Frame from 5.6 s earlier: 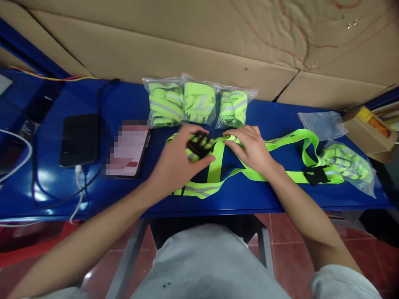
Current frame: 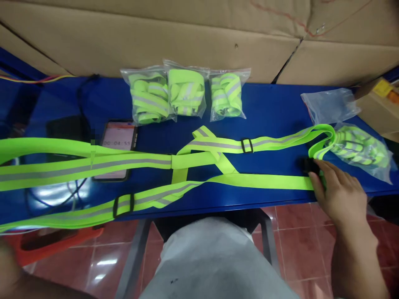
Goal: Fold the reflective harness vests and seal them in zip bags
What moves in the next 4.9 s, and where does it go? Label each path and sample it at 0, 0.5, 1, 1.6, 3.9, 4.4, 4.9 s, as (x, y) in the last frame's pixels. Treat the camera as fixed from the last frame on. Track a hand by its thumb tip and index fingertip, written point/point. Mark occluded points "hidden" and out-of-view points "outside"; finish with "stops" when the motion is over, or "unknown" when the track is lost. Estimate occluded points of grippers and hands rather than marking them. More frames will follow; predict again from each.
neon yellow reflective harness vest: (196, 162) (196, 160) (200, 168) (212, 196) hidden (212, 113) (189, 127)
right hand: (313, 175)/(318, 158) (339, 160)/(346, 151) unknown

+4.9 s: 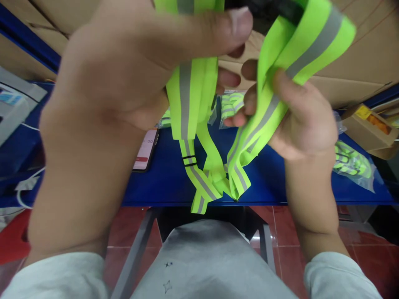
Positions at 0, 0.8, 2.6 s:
neon yellow reflective harness vest: (218, 125) (250, 115) (227, 109)
left hand: (239, 32)/(251, 37) (259, 91)/(276, 67) (243, 111)/(250, 106)
right hand: (267, 67)/(249, 78) (275, 14)/(244, 58) (227, 83)/(230, 61)

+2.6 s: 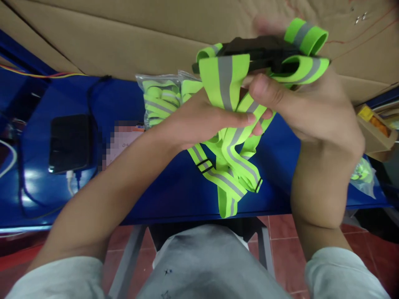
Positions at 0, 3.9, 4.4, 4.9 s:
neon yellow reflective harness vest: (237, 116) (242, 104) (236, 111) (220, 125)
left hand: (256, 118)/(266, 112) (225, 82)/(247, 87) (267, 128)/(274, 121) unknown

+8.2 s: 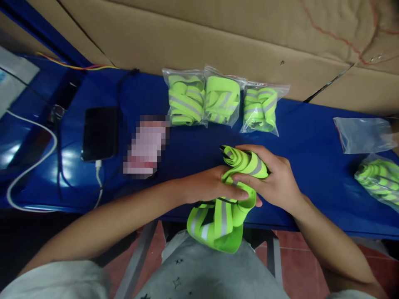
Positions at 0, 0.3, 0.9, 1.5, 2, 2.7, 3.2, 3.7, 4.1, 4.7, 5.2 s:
neon yellow reflective harness vest: (234, 193) (236, 190) (242, 172) (245, 181) (257, 168) (253, 170) (257, 172) (246, 173) (240, 176) (245, 169) (250, 165)
left hand: (257, 203)/(260, 198) (256, 211)/(258, 202) (246, 180)/(245, 175) (259, 199)/(255, 183) unknown
right hand: (232, 178)/(236, 151) (236, 173)/(240, 152) (248, 154)/(256, 140) (248, 156)/(257, 137) (299, 142)/(280, 137) (254, 170)/(264, 140) (257, 160)/(267, 138) (259, 141)/(245, 148) (251, 153)/(244, 147) (236, 171)/(247, 140) (252, 157)/(253, 146)

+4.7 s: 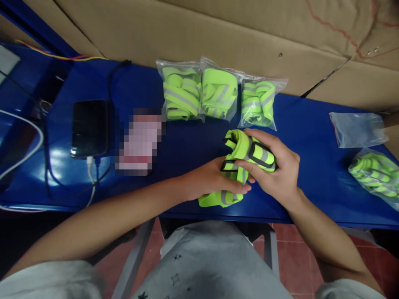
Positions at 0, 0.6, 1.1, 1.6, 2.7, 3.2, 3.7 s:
neon yellow reflective harness vest: (243, 164) (248, 159) (244, 160) (244, 195) (238, 153) (235, 158) (230, 141)
left hand: (254, 193)/(252, 180) (240, 193)/(238, 182) (245, 185)/(237, 149) (247, 189)/(245, 171) (244, 181)/(241, 133) (241, 181)/(239, 143) (242, 164)/(234, 129)
right hand: (234, 165)/(244, 133) (250, 151)/(251, 141) (249, 140)/(233, 145) (232, 160)/(224, 164) (233, 170)/(240, 138) (230, 177)/(231, 141) unknown

